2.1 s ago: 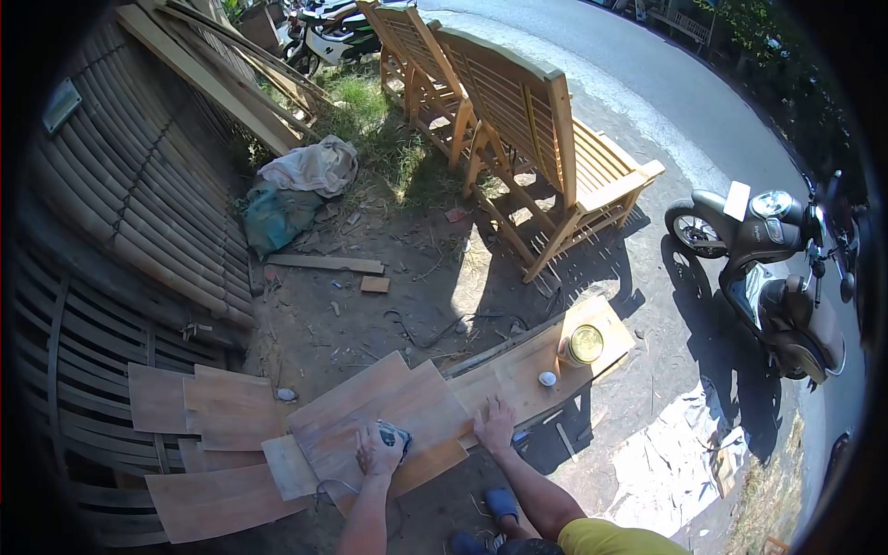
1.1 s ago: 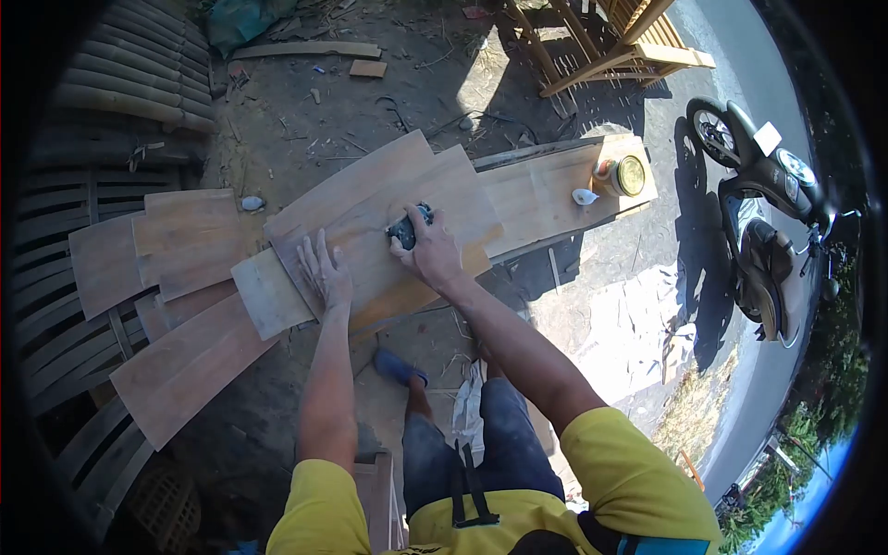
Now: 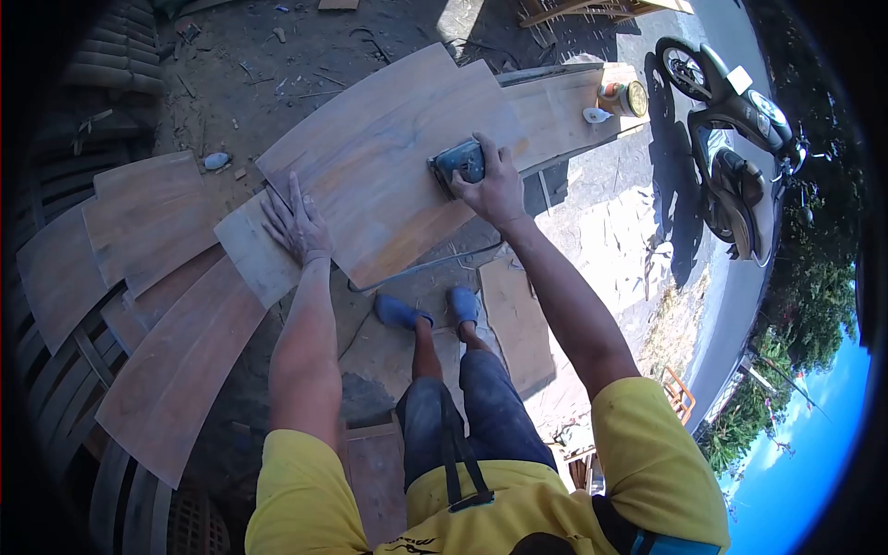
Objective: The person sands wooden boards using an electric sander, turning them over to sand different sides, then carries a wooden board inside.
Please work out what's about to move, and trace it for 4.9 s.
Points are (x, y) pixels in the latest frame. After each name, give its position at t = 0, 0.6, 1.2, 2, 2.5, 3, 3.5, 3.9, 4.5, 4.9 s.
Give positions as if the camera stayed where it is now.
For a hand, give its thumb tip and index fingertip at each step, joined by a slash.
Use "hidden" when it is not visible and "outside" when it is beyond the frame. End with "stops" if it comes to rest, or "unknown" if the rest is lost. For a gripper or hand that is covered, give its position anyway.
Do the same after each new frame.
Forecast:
blue-green electric palm sander: (459, 165) (360, 245) (372, 249) (527, 134) (498, 153) (475, 175) (397, 234) (387, 238) (441, 207) (360, 245)
right hand: (458, 174)/(478, 133) (358, 267)/(360, 216) (371, 268)/(380, 219) (526, 134)/(551, 102) (498, 153)/(522, 117) (476, 180)/(495, 138) (393, 247)/(410, 198) (376, 256)/(395, 207) (439, 209)/(468, 172) (366, 267)/(369, 215)

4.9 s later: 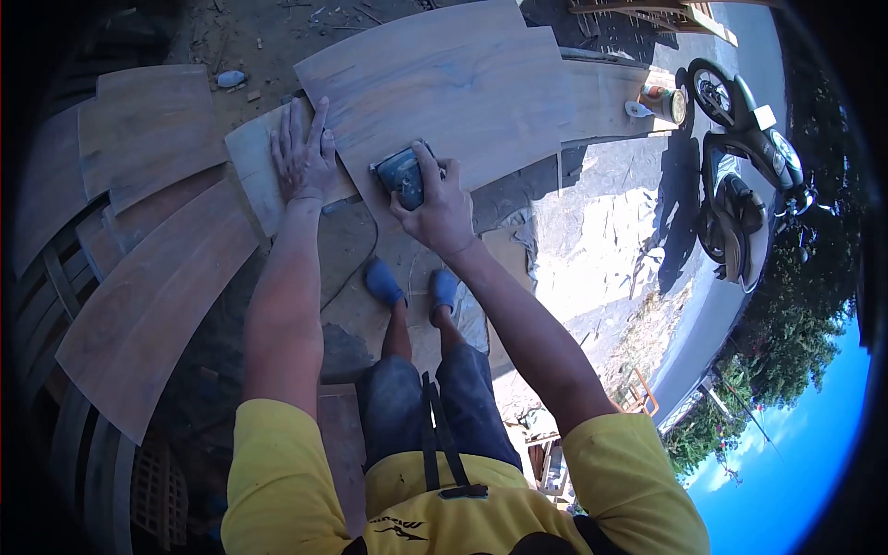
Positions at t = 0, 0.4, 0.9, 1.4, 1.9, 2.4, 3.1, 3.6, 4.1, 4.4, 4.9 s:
blue-green electric palm sander: (404, 175) (524, 126) (411, 144) (439, 181) (441, 177) (507, 152) (481, 193) (481, 200) (552, 162) (484, 198) (440, 221)
left hand: (327, 131)/(325, 98) (327, 129)/(324, 96) (315, 130)/(309, 100) (289, 156)/(269, 134) (284, 156)/(261, 136) (338, 160)/(316, 130) (358, 161)/(363, 130) (359, 157)/(364, 127) (360, 154)/(364, 125) stops
right hand: (403, 200)/(423, 143) (524, 127)/(559, 98) (415, 159)/(421, 104) (440, 187)/(432, 145) (439, 183)/(450, 141) (501, 158)/(524, 120) (480, 203)/(494, 163) (476, 209)/(495, 171) (545, 165)/(569, 135) (486, 203)/(497, 165) (436, 229)/(434, 191)

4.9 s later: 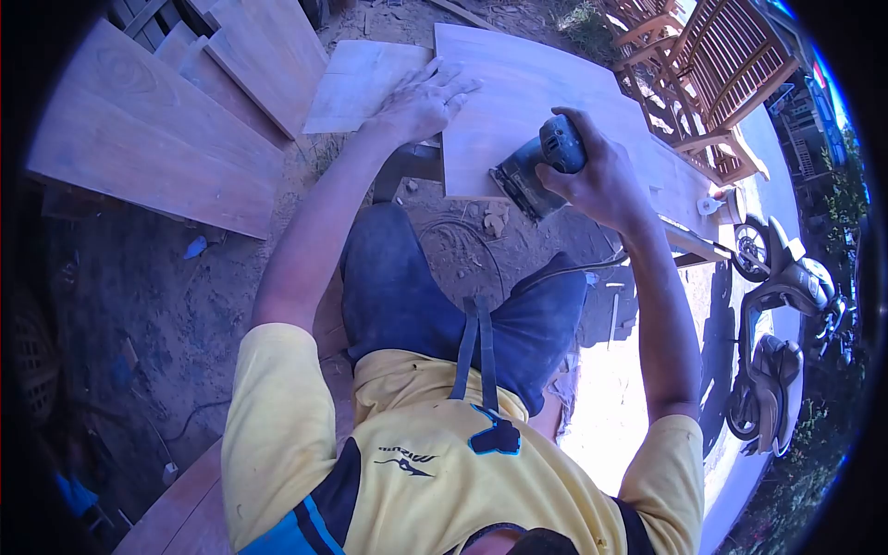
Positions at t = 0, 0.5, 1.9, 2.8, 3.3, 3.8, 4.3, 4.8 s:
blue-green electric palm sander: (541, 166) (590, 178) (653, 193) (661, 225) (494, 215) (620, 169) (507, 139) (492, 132)
left hand: (460, 97)/(475, 79) (458, 96)/(476, 80) (475, 93)/(484, 68) (494, 93)/(499, 67) (496, 94)/(500, 66) (474, 81)/(484, 64) (466, 70)/(478, 56) (461, 70)/(472, 53)
right hand: (536, 171)/(546, 116) (587, 183)/(611, 148) (652, 182)/(675, 168) (657, 227)/(689, 220) (472, 260)/(506, 187) (624, 158)/(650, 144) (493, 134)/(531, 102) (481, 125)/(520, 97)

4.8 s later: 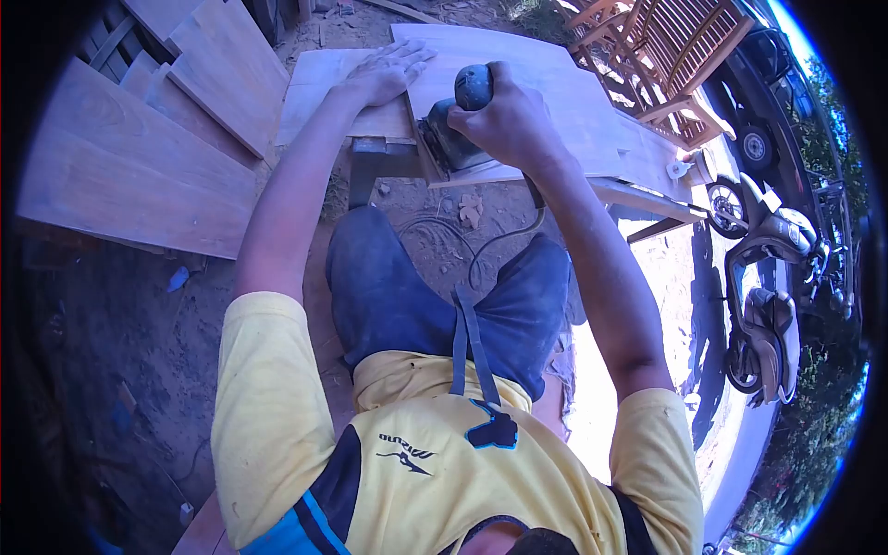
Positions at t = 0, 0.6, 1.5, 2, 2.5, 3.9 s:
blue-green electric palm sander: (459, 121) (600, 145) (601, 135) (608, 120) (595, 77) (548, 125)
left hand: (421, 67)/(430, 50) (416, 65)/(431, 49) (438, 79)/(438, 52) (458, 90)/(444, 55) (461, 94)/(454, 59) (425, 101)/(434, 77)
right hand: (448, 115)/(483, 84) (602, 135)/(626, 122) (598, 128)/(619, 115) (608, 113)/(624, 96) (594, 69)/(609, 58) (547, 126)/(564, 98)

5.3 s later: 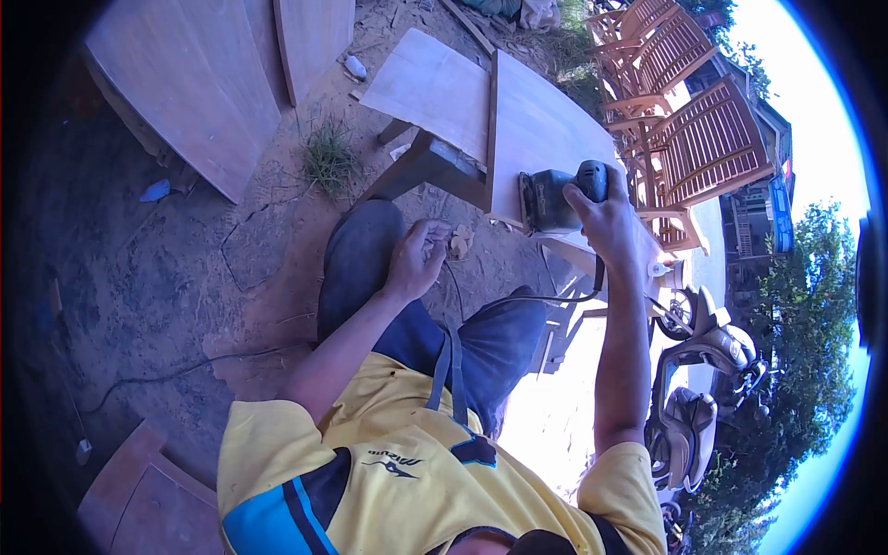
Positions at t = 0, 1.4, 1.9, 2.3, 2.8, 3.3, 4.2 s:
blue-green electric palm sander: (559, 197) (615, 228) (611, 210) (638, 214) (633, 187) (605, 124) (582, 94)
left hand: (442, 244)/(445, 227) (504, 209)/(520, 180) (501, 201)/(524, 183) (500, 199)/(520, 182) (510, 204)/(521, 183) (508, 200)/(517, 180) (507, 200)/(514, 182)
right hand: (566, 186)/(589, 166) (617, 228)/(635, 218) (614, 208)/(629, 197) (642, 204)/(657, 203) (641, 177)/(655, 178) (609, 109)/(628, 113) (585, 79)/(603, 78)

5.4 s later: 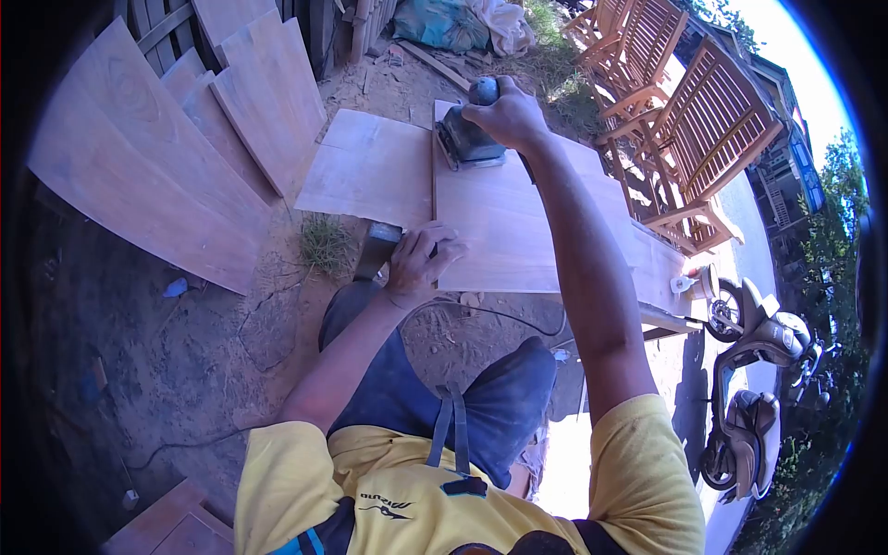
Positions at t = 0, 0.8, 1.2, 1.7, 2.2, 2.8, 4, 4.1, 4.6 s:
blue-green electric palm sander: (470, 126) (469, 158) (466, 179) (613, 191) (641, 214) (640, 259) (594, 405) (602, 415) (600, 435)
wide wooden board with a stepped end: (522, 205) (522, 205) (522, 205) (522, 205) (522, 205) (522, 205) (522, 205) (532, 202) (561, 200)
left hand: (454, 262)/(461, 246) (424, 284)/(431, 261) (358, 213)/(361, 180) (472, 292)/(477, 246) (473, 291)/(475, 246) (474, 287)/(478, 245) (513, 279)/(543, 248) (513, 273)/(547, 252) (558, 251)/(571, 227)
right hand: (464, 112)/(500, 91) (457, 149)/(490, 121) (467, 180)/(487, 143) (610, 180)/(630, 168) (640, 204)/(657, 191) (642, 255)/(658, 235) (597, 415)/(630, 373) (604, 423)/(636, 388) (601, 440)/(626, 426)

